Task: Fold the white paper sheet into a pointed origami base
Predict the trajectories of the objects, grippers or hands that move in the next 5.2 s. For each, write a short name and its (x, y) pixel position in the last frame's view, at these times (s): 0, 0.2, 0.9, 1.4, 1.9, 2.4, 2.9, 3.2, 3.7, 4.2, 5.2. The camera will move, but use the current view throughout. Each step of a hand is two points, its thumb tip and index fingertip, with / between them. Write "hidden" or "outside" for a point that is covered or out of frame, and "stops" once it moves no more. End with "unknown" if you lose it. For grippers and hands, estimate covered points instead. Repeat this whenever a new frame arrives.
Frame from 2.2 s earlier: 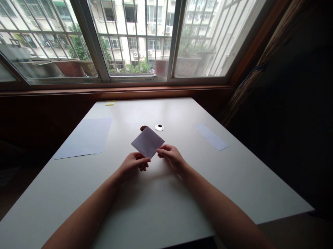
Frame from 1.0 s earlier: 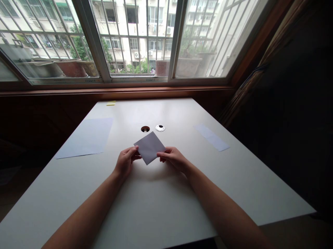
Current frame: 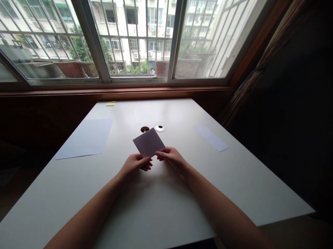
folded white paper square: (149, 143) (150, 144) (147, 143) (151, 144) (153, 143) (151, 151) (151, 152) (151, 150) stops
left hand: (152, 158)/(152, 161) (153, 159)/(152, 162) (149, 157)/(150, 160) (151, 158)/(151, 162) (148, 156)/(149, 160) (138, 148)/(141, 150) (138, 147)/(138, 143) (140, 149)/(138, 144) (136, 149)/(138, 143) (142, 157)/(145, 148) (144, 158)/(147, 152)
right hand: (157, 154)/(157, 156) (154, 158)/(155, 159) (167, 145)/(167, 147) (158, 153)/(159, 156) (160, 151)/(162, 155) (158, 159)/(160, 161) (159, 158)/(161, 160) (161, 153)/(163, 158) (164, 150)/(163, 155) (164, 148)/(164, 154) (153, 160)/(149, 158)

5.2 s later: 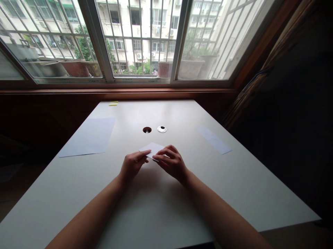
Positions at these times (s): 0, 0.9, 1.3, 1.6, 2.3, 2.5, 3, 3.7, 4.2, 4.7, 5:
folded white paper square: (152, 150) (151, 158) (153, 160) (165, 156) (151, 149) (151, 149) (150, 149) (148, 148) (148, 152) (150, 157) (150, 158)
left hand: (148, 158)/(151, 152) (147, 161)/(151, 159) (142, 157)/(144, 157) (138, 152)/(142, 151) (140, 150)/(142, 155) (140, 150)/(141, 155) (139, 150)/(139, 155) (130, 144)/(136, 151) (137, 148)/(139, 152) (140, 152)/(141, 155) (139, 150)/(141, 152)
right hand: (157, 161)/(153, 158) (158, 161)/(154, 160) (164, 157)/(163, 157) (178, 147)/(176, 152) (165, 147)/(164, 153) (165, 148)/(165, 154) (162, 151)/(161, 142) (159, 157)/(159, 157) (160, 160)/(160, 158) (161, 158)/(159, 159) (158, 162)/(154, 153)

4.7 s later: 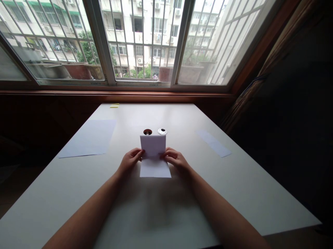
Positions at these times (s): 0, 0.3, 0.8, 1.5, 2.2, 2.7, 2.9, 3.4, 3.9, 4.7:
folded white paper square: (154, 157) (154, 158) (156, 157) (160, 160) (159, 160) (159, 158) (159, 158) (166, 158) (163, 158) (162, 159)
left hand: (144, 152)/(145, 155) (143, 150)/(145, 153) (144, 151)/(147, 151) (152, 157)/(152, 156) (154, 160)/(154, 157) (154, 162)/(154, 158) (154, 161)/(155, 158) (151, 156)/(151, 157) (144, 153)/(145, 155) (140, 148)/(142, 147)
right hand: (165, 158)/(163, 159) (162, 162)/(158, 153) (165, 160)/(163, 144) (158, 164)/(161, 144) (154, 170)/(156, 146) (158, 165)/(159, 144) (162, 161)/(162, 141) (178, 149)/(177, 135) (181, 155)/(174, 146) (170, 163)/(162, 158)

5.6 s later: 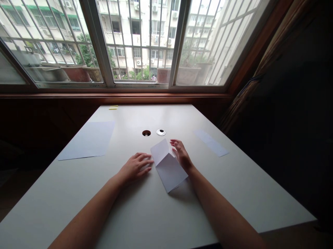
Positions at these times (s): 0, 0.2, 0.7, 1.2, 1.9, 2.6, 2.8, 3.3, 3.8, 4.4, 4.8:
folded white paper square: (168, 165) (166, 166) (163, 167) (158, 156) (154, 157) (154, 156) (154, 156) (155, 155) (154, 154) (154, 154) (152, 154)
left hand: (150, 168)/(155, 163) (150, 169)/(153, 161) (152, 167)/(149, 148) (148, 157)/(147, 146) (148, 160)/(146, 152) (149, 159)/(153, 156) (149, 161)/(154, 157) (147, 159)/(151, 155) (149, 163)/(154, 159) (150, 164)/(155, 161) (147, 162)/(150, 161)
right hand: (173, 147)/(170, 140) (174, 146)/(170, 139) (173, 146)/(168, 139) (163, 157)/(163, 144) (159, 160)/(158, 152) (159, 160)/(157, 155) (159, 161)/(156, 158) (161, 160)/(159, 158) (159, 163)/(155, 160) (159, 164)/(154, 162) (162, 160)/(158, 158)

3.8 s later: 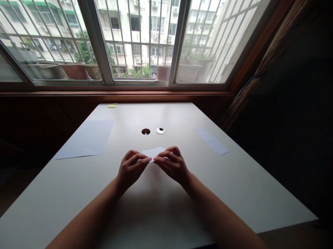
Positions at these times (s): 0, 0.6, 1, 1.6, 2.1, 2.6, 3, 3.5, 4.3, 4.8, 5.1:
folded white paper square: (153, 154) (152, 153) (150, 154) (148, 153) (156, 163) (159, 173) (163, 168) (168, 161) (154, 163) (157, 182) (158, 185)
left hand: (148, 163)/(152, 159) (148, 164)/(153, 162) (145, 162)/(148, 161) (136, 155)/(137, 155) (142, 155)/(141, 158) (150, 162)/(148, 165) (147, 160)/(147, 163) (143, 153)/(144, 156) (146, 156)/(147, 160) (153, 166)/(151, 172) (155, 168)/(151, 175)
right hand: (158, 163)/(154, 160) (158, 164)/(152, 162) (161, 160)/(157, 158) (174, 151)/(171, 150) (164, 156)/(166, 159) (160, 157)/(165, 163) (165, 152)/(167, 158) (172, 148)/(173, 154) (166, 152)/(165, 156) (157, 163)/(157, 166) (157, 164)/(157, 167)

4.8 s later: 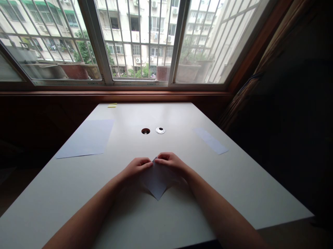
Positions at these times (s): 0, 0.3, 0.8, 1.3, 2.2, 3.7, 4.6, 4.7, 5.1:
folded white paper square: (157, 179) (157, 182) (159, 174) (165, 162) (151, 151) (154, 173) (156, 163) (156, 161) (157, 157)
left hand: (153, 163)/(151, 169) (154, 165)/(151, 172) (151, 161)/(149, 167) (144, 154)/(144, 159) (145, 153)/(146, 157) (150, 157)/(150, 162) (147, 155)/(147, 159) stops
right hand: (157, 161)/(156, 163) (156, 162)/(157, 165) (162, 155)/(164, 159) (170, 148)/(173, 152) (161, 153)/(163, 158) (160, 162)/(164, 166) (165, 150)/(168, 156) (167, 149)/(168, 155) (169, 147)/(170, 153)

